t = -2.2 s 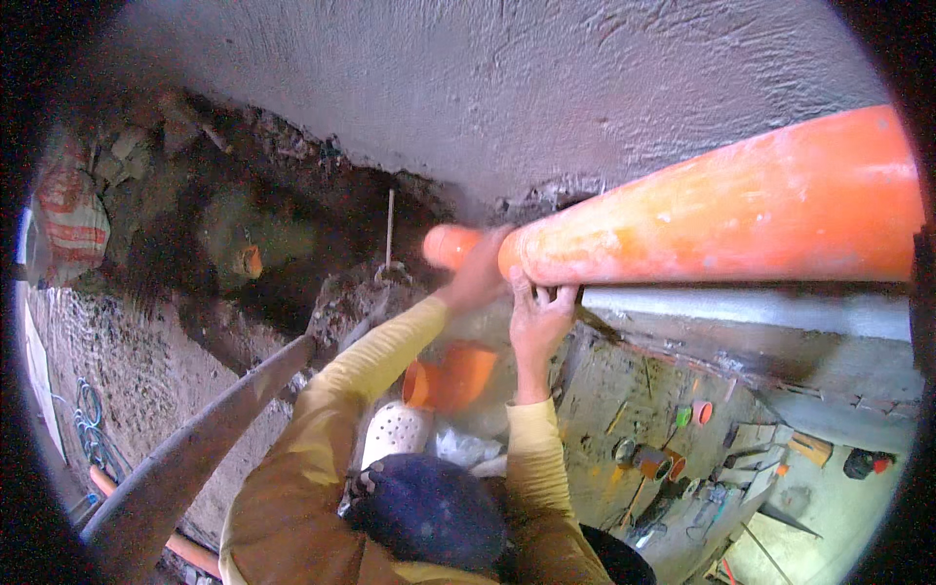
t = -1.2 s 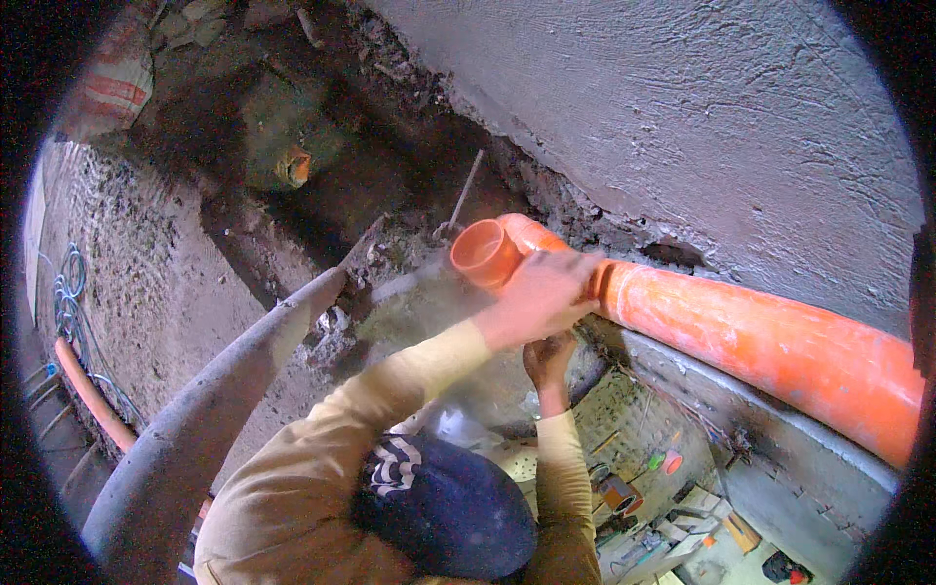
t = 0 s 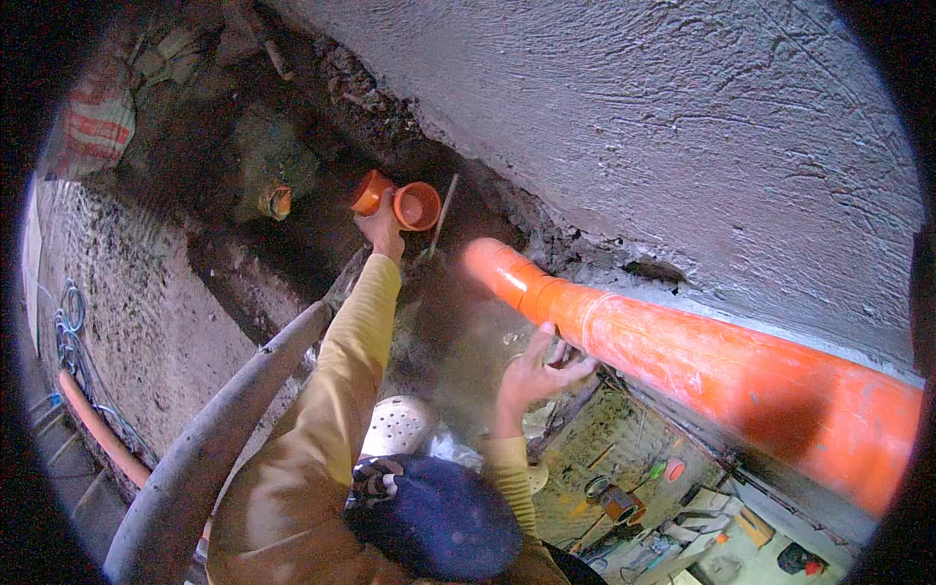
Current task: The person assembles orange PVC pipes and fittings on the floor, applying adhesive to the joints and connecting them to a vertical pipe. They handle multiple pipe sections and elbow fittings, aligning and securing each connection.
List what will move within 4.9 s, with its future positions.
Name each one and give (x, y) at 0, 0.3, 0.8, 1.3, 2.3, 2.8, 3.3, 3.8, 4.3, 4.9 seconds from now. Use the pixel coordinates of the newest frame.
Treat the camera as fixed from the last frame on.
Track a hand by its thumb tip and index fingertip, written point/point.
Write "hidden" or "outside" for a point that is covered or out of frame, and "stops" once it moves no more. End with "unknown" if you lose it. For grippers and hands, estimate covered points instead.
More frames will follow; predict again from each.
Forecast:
orange 90-degree PVC elbow: (395, 200) (388, 200) (412, 210) (427, 208) (439, 199) (446, 201) (430, 204) stops
short orange PVC pipe with coupling: (566, 306) (566, 306) (550, 274) (572, 279) (555, 303) (548, 315) (552, 315) (536, 310) (553, 300) (546, 282)
left hand: (392, 189)/(368, 192) (391, 198)/(360, 194) (406, 202)/(378, 199) (425, 216)/(405, 188) (424, 202)/(430, 199) (429, 183)/(429, 183) (470, 237)/(466, 238) (473, 243)/(461, 230) (532, 320)/(551, 264) (533, 297)/(541, 257)
right hand: (549, 325)/(602, 339) (552, 314)/(592, 321) (550, 264)/(603, 273) (568, 265)/(623, 280) (544, 289)/(589, 302) (536, 309)/(585, 316) (529, 309)/(577, 304) (527, 310)/(575, 305) (565, 303)/(615, 302) (567, 288)/(609, 285)

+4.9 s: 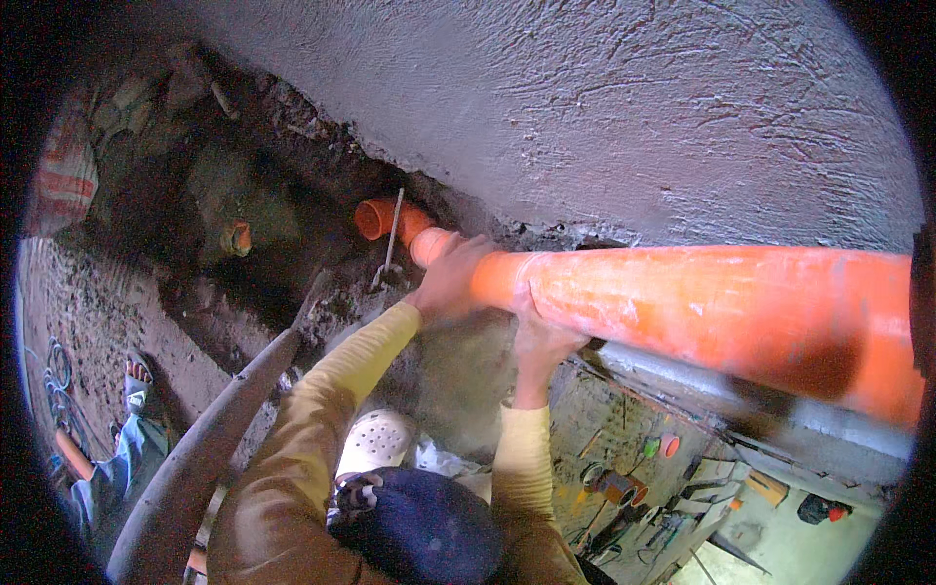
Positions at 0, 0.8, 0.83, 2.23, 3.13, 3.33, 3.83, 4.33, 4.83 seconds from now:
orange 90-degree PVC elbow: (392, 219) (392, 219) (392, 219) (392, 219) (368, 223) (362, 238) (406, 377) (418, 364) (371, 346)
orange S-shaped PVC offset fitting: (449, 259) (438, 281) (430, 279) (534, 400) (535, 403) (535, 403) (535, 403) (515, 383) (516, 413)
short orange PVC pipe with coupling: (505, 281) (486, 254) (474, 246) (585, 441) (592, 433) (592, 433) (592, 433) (587, 413) (578, 435)
left hand: (495, 297)/(498, 258) (481, 292)/(474, 253) (478, 292)/(469, 252) (551, 445)/(558, 431) (365, 221)/(367, 230) (348, 257)/(356, 259) (379, 344)/(382, 340) (396, 363)/(394, 351) (363, 316)/(345, 302)
right hand: (520, 282)/(562, 274) (531, 311)/(568, 306) (529, 311)/(565, 307) (595, 473)/(598, 472) (524, 565)/(515, 560) (530, 567)/(520, 559) (541, 495)/(554, 477) (514, 389)/(522, 357) (511, 431)/(550, 401)

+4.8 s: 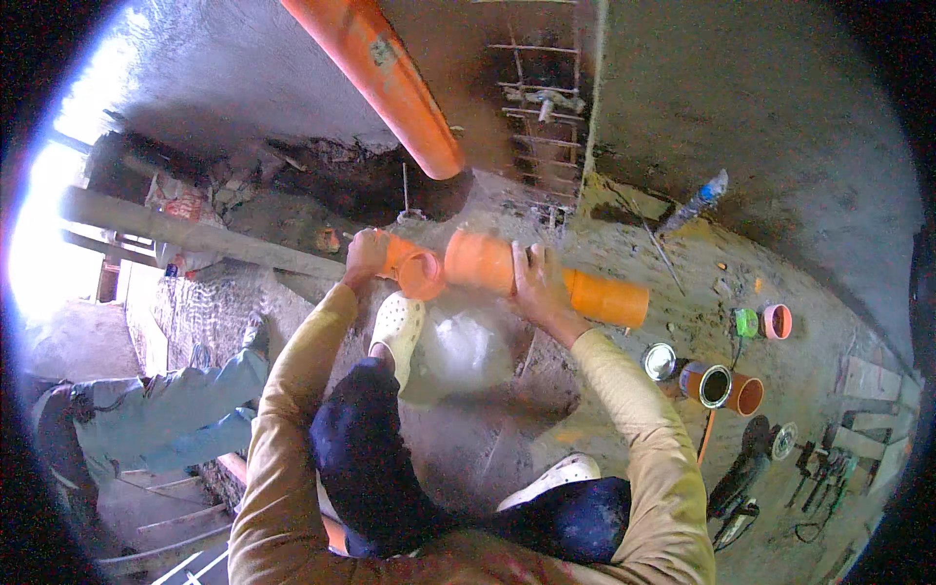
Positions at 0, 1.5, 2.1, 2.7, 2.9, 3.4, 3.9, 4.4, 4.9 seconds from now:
orange 90-degree PVC elbow: (409, 266) (405, 287) (409, 297) (395, 308) (421, 300) (432, 282) (435, 286) (422, 299) (412, 327)
orange S-shaped PVC offset fitting: (497, 265) (482, 295) (485, 292) (478, 295) (502, 292) (507, 309) (491, 345) (503, 332) (492, 342)
short orange PVC pipe with coupling: (605, 300) (598, 317) (603, 309) (594, 308) (615, 314) (604, 336) (552, 364) (566, 400) (536, 435)
left hand: (393, 240)/(385, 238) (412, 255)/(403, 260) (423, 253)/(413, 255) (421, 256)/(413, 261) (444, 247)/(436, 253) (409, 260)/(408, 258) (414, 273)/(405, 249) (413, 266)/(404, 255) (512, 351)/(517, 350)
right hand: (511, 295)/(522, 243) (500, 318)/(496, 272) (509, 318)/(502, 274) (506, 322)/(503, 272) (519, 310)/(521, 265) (499, 324)/(495, 294) (458, 339)/(461, 320) (542, 388)/(569, 347) (517, 415)/(536, 391)

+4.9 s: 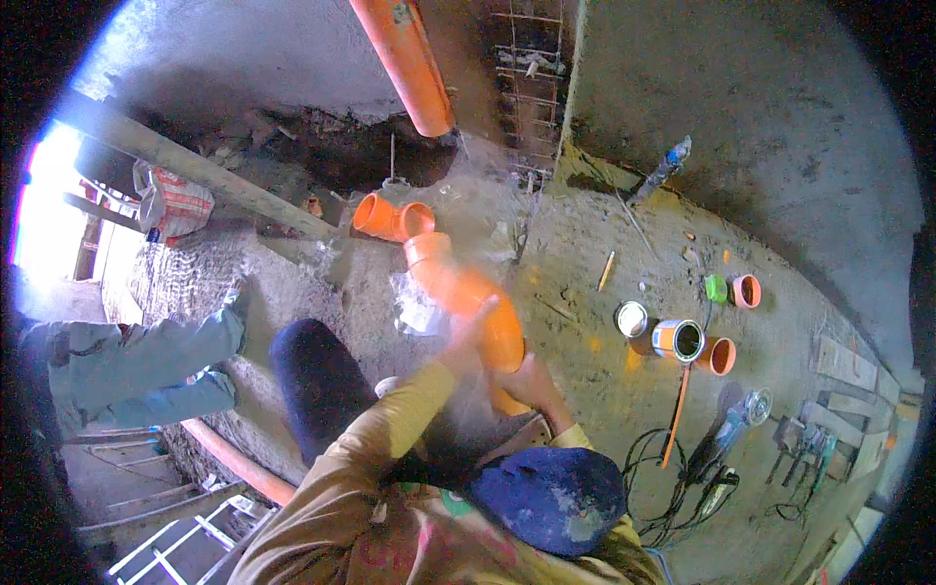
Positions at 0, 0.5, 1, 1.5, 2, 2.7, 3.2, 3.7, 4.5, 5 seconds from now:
orange 90-degree PVC elbow: (392, 221) (392, 221) (392, 221) (392, 221) (398, 192) (405, 279) stops
orange S-shaped PVC offset fitting: (465, 292) (460, 280) (496, 252) (482, 264) (482, 264) (482, 264) (482, 264) (484, 259) (506, 258) (515, 269)
short orange PVC pipe with coupling: (509, 390) (513, 393) (598, 381) (590, 386) (593, 383) (603, 379) (605, 386) (598, 380) (562, 363) (554, 356)
left hand: (485, 303)/(489, 306) (492, 283)/(497, 284) (509, 268)/(507, 281) (382, 204)/(371, 218) (388, 198)/(380, 201) (387, 268)/(371, 246) (338, 351)/(326, 326) (486, 286)/(487, 290) (528, 274)/(528, 278) (537, 283)/(538, 289)
right hand: (489, 367)/(508, 346) (524, 393)/(534, 376) (580, 393)/(606, 363) (568, 409)/(610, 378) (574, 417)/(619, 389) (579, 404)/(620, 379) (611, 396)/(634, 380) (586, 465)/(563, 428) (543, 401)/(586, 363) (533, 391)/(573, 359)

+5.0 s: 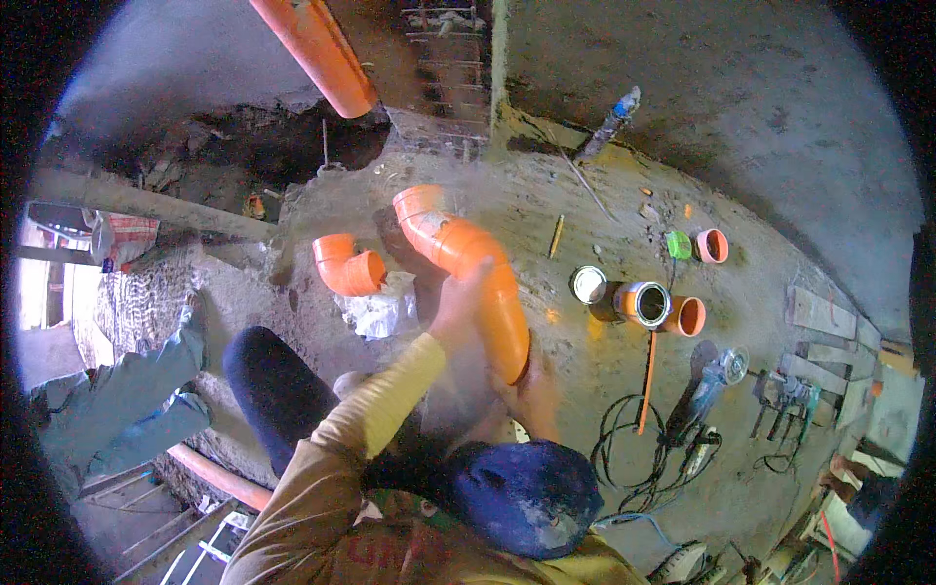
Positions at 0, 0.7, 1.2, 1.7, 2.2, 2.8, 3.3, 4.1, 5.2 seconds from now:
orange S-shaped PVC offset fitting: (453, 246) (449, 253) (431, 229) (441, 232) (443, 213) (413, 225) (434, 211) stops
short orange PVC pipe with coupling: (505, 335) (492, 338) (492, 341) (495, 328) (489, 323) (560, 335) (531, 319) (341, 197) (317, 139)
left hand: (479, 258)/(483, 263) (480, 278)/(480, 275) (463, 269)/(474, 272) (479, 263)/(488, 264) (479, 247)/(486, 248) (443, 235)/(452, 245) (480, 276)/(455, 230) (317, 133)/(295, 129) (324, 119)/(313, 94)
right hand: (488, 371)/(527, 334) (480, 365)/(504, 333) (523, 362)/(537, 326) (504, 363)/(534, 316) (504, 362)/(523, 318) (577, 367)/(638, 330) (533, 315)/(591, 256) (327, 201)/(328, 166) (323, 144)/(332, 118)

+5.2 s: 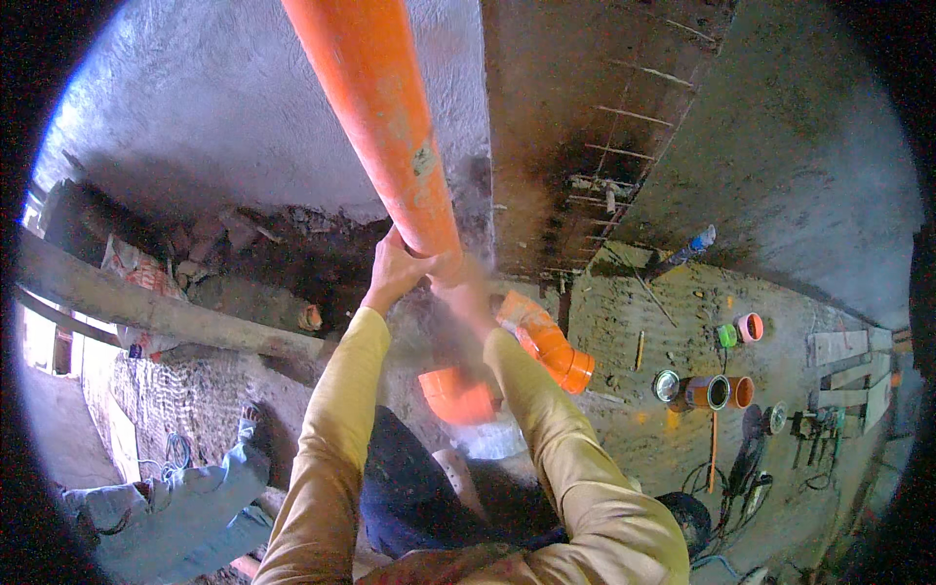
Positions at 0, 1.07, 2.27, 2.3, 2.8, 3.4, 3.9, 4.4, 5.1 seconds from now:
orange S-shaped PVC offset fitting: (546, 341) (546, 341) (546, 341) (546, 341) (546, 341) (537, 340) (549, 337) (546, 335) (509, 332)
short orange PVC pipe with coupling: (448, 278) (462, 265) (465, 272) (467, 271) (453, 268) (470, 238) (476, 247) (474, 262) (474, 262)
left hand: (447, 255)/(422, 221) (473, 246)/(448, 212) (475, 250)/(446, 215) (478, 250)/(449, 215) (469, 240)/(445, 207) (492, 211)/(454, 185) (489, 216)/(445, 204) (476, 234)/(433, 215) (498, 370)/(504, 353)
right hand: (435, 275)/(444, 250) (452, 280)/(455, 264) (448, 275)/(449, 264) (448, 275)/(449, 264) (441, 270)/(448, 264) (534, 315)/(544, 299) (565, 381)/(586, 321) (558, 378)/(587, 323) (532, 329)/(534, 311)

